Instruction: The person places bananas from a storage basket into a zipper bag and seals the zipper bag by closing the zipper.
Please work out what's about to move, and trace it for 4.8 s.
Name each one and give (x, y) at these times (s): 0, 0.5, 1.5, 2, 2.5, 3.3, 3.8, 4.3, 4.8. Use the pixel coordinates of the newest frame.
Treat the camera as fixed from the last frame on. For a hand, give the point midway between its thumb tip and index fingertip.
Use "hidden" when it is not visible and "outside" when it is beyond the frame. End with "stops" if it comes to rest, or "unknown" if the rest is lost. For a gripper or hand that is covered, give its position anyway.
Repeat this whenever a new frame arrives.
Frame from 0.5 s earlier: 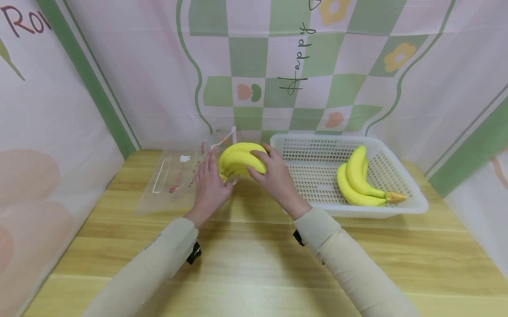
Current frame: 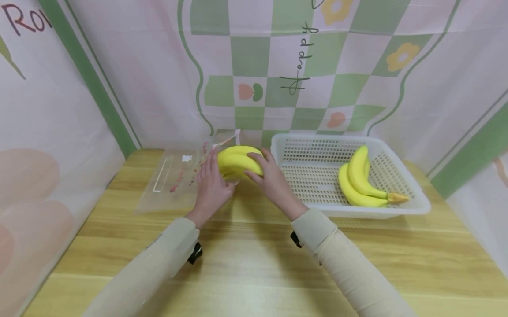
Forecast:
small yellow banana bunch: (239, 161) (238, 160) (241, 161) (242, 159) (239, 161) (234, 167) (231, 174) stops
clear plastic zipper bag: (189, 175) (190, 175) (197, 175) (201, 175) (202, 175) (204, 177) stops
right hand: (257, 162) (260, 163) (264, 159) (260, 156) (255, 161) (257, 161) (258, 169) (278, 159) (319, 157)

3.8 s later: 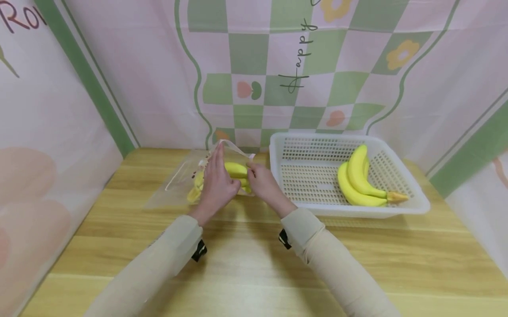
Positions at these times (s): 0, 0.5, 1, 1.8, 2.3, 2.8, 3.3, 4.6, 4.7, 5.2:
large yellow banana bunch with brown stem: (359, 182) (359, 182) (359, 182) (359, 182) (355, 181) (357, 182) (356, 181) (347, 180) stops
right hand: (257, 168) (277, 158) (318, 156) (363, 163) (374, 167) (376, 170) (365, 178) (354, 186) (355, 181) (381, 165)

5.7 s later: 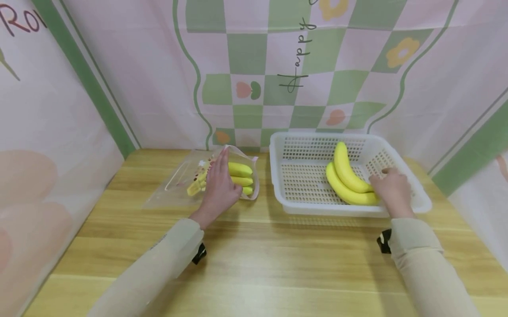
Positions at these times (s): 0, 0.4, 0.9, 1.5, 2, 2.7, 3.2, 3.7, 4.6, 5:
large yellow banana bunch with brown stem: (348, 180) (342, 178) (332, 177) (330, 177) (331, 176) (331, 175) (330, 174) (333, 175) (332, 171) (326, 163)
right hand: (389, 172) (377, 170) (360, 182) (363, 178) (371, 180) (366, 184) (365, 181) (366, 177) (366, 162) (363, 152)

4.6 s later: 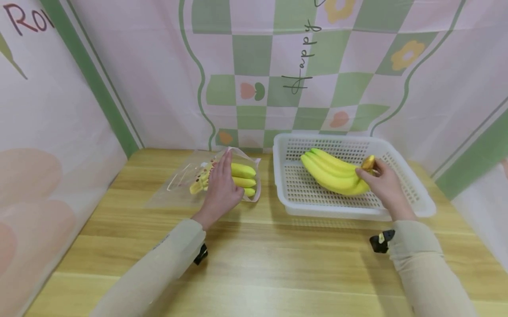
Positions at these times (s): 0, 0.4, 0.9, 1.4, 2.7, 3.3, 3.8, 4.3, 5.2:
large yellow banana bunch with brown stem: (335, 173) (329, 164) (309, 156) (286, 158) (254, 162) (251, 163) (243, 164) (239, 165) (238, 165)
clear plastic zipper bag: (206, 177) (207, 177) (207, 177) (207, 176) (202, 176) (200, 176) (200, 174) (198, 173) (197, 171)
right hand: (370, 165) (366, 154) (348, 147) (325, 151) (285, 168) (281, 171) (270, 177) (267, 172) (270, 169)

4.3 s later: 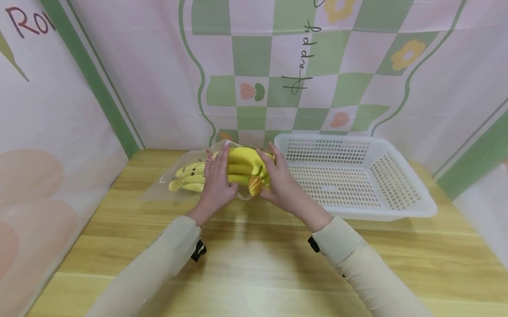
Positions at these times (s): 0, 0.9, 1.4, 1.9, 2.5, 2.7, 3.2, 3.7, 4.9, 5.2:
small yellow banana bunch: (194, 182) (194, 182) (194, 182) (194, 182) (194, 182) (194, 182) (194, 182) (194, 182) (206, 180) (213, 182)
clear plastic zipper bag: (198, 173) (197, 172) (198, 172) (199, 171) (204, 173) (205, 173) (205, 172) (207, 171) (220, 161) (225, 159)
left hand: (242, 164) (244, 165) (244, 165) (244, 165) (250, 166) (249, 165) (243, 159) (239, 155) (213, 137) (212, 131)
right hand: (267, 172) (270, 170) (266, 161) (263, 163) (257, 166) (258, 165) (265, 171) (271, 167) (275, 154) (278, 149)

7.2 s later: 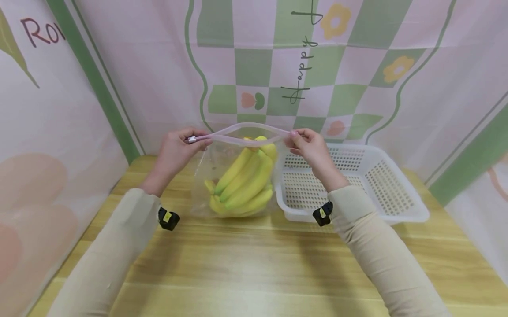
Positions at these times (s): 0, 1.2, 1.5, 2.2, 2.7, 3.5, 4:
left hand: (221, 140) (231, 141) (233, 136) (230, 139) (230, 138) (211, 132) (207, 132)
right hand: (301, 132) (233, 134) (235, 137) (232, 140) (227, 139) (245, 142) (250, 142)

